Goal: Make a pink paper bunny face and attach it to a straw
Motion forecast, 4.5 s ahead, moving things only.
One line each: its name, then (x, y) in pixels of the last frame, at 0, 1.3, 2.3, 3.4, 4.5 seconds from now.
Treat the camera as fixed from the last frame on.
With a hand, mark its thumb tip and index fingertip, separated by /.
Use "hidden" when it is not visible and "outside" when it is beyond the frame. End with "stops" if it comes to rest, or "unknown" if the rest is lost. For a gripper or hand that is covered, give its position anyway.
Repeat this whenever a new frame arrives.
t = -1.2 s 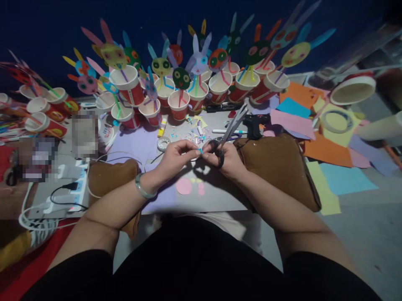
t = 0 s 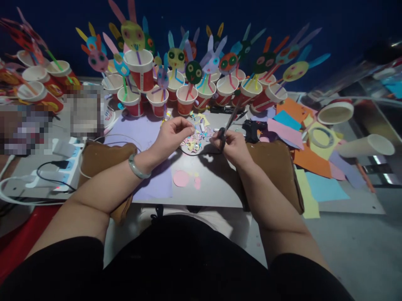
black-handled scissors: (227, 129) (203, 134) (208, 136) (205, 137) (228, 126)
left hand: (197, 128)/(192, 129) (190, 125)/(188, 127) (189, 145)/(191, 146) (198, 147)/(196, 147) (196, 139)/(197, 139)
right hand: (208, 140)/(214, 142) (204, 145)/(209, 145) (206, 143)/(209, 144) (199, 146)/(206, 147) (207, 138)/(213, 141)

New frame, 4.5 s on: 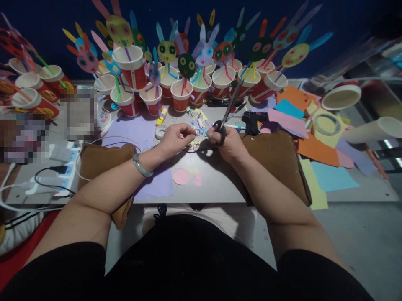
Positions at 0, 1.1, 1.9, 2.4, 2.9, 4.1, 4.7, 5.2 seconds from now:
black-handled scissors: (225, 119) (213, 127) (209, 122) (211, 121) (222, 117) (225, 117) (223, 116) (222, 117)
left hand: (193, 135)/(195, 136) (183, 128)/(184, 129) (183, 129)/(184, 130) (179, 121)/(181, 121) (178, 125)/(180, 124) (190, 138)/(187, 136) (179, 124)/(180, 124) (185, 137)/(182, 137)
right hand: (204, 133)/(211, 136) (205, 137)/(212, 139) (208, 131)/(207, 129) (208, 129)/(211, 131) (211, 126)/(212, 129) (215, 124)/(217, 128) (213, 124)/(218, 129) (211, 123)/(218, 129)

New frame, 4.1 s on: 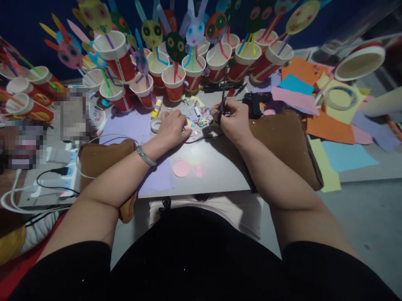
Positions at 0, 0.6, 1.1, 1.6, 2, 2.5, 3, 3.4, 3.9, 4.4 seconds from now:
black-handled scissors: (222, 102) (220, 101) (219, 102) (217, 102) (215, 102) (213, 104) (216, 102) (218, 106) (220, 109) (227, 106)
left hand: (188, 129)/(185, 128) (174, 115)/(176, 115) (182, 129)/(179, 129) (173, 115)/(173, 117) (186, 121)/(187, 113) (191, 124)/(192, 125) (191, 125)/(191, 126) (195, 117)/(194, 120) (207, 123)/(199, 126) (208, 110)/(200, 123)

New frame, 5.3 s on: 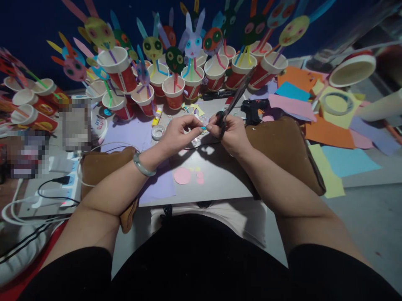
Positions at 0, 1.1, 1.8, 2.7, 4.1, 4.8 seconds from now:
small blue paper piece: (203, 129) (205, 128) (205, 126) (203, 129) (203, 125) (199, 120)
left hand: (204, 128)/(202, 129) (208, 126)/(200, 130) (208, 122)/(200, 130) (205, 125)/(198, 132) (196, 124)/(200, 126) (201, 120)/(196, 123)

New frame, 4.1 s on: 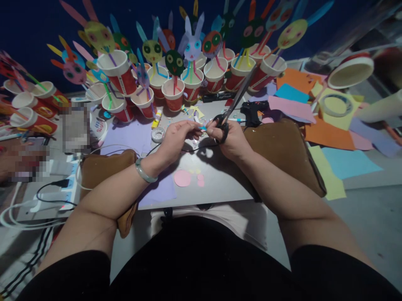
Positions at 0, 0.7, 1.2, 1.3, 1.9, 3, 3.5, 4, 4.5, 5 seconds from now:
black-handled scissors: (229, 113) (221, 118) (208, 130) (207, 130) (202, 128) (201, 127) (201, 127) (200, 128) (200, 129) (227, 112)
small blue paper piece: (203, 128) (199, 123) (193, 119) (193, 119) (193, 121) (193, 121) (192, 121) (192, 121) (192, 121) (195, 123)
left hand: (196, 126)/(200, 128) (201, 123)/(196, 125) (196, 120)/(189, 122) (196, 120)/(189, 122) (195, 124)/(191, 124) (194, 125)/(191, 122) (197, 123)/(190, 125) (197, 122)/(188, 124) (195, 120)/(187, 124) (195, 123)/(193, 126)
right hand: (203, 129)/(211, 133) (201, 133)/(210, 135) (196, 146)/(213, 140) (196, 146)/(213, 140) (196, 147)/(216, 140) (195, 146)/(217, 139) (195, 145)/(217, 139) (193, 144)/(214, 140) (192, 144)/(213, 141) (205, 124)/(212, 133)

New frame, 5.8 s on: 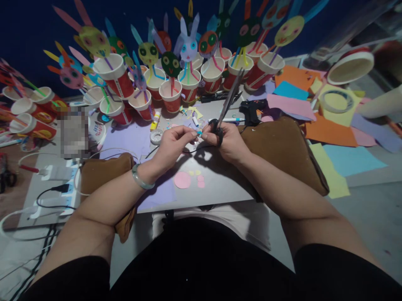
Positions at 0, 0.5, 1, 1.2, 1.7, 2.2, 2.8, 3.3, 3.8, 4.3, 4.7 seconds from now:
small blue paper piece: (199, 132) (201, 132) (200, 131) (198, 131) (200, 132) (200, 136) (200, 137) (200, 135) (198, 131) (200, 138) (198, 142)
left hand: (198, 132)/(196, 136) (197, 139)/(197, 140) (198, 133)/(195, 135) (198, 132)/(195, 132) (200, 133)/(196, 133) (199, 137)/(197, 135) (201, 137)/(197, 138) (200, 136)/(197, 138) (198, 131)/(194, 133) (201, 138)/(196, 143) (200, 141)/(196, 145)
right hand: (198, 134)/(207, 138) (197, 136)/(206, 139) (200, 131)/(207, 135) (198, 135)/(202, 136) (197, 137)/(204, 139) (197, 139)/(205, 140) (198, 139)/(206, 140) (199, 137)/(206, 140) (200, 135)/(205, 137) (199, 138)/(200, 134) (198, 142)/(202, 141)

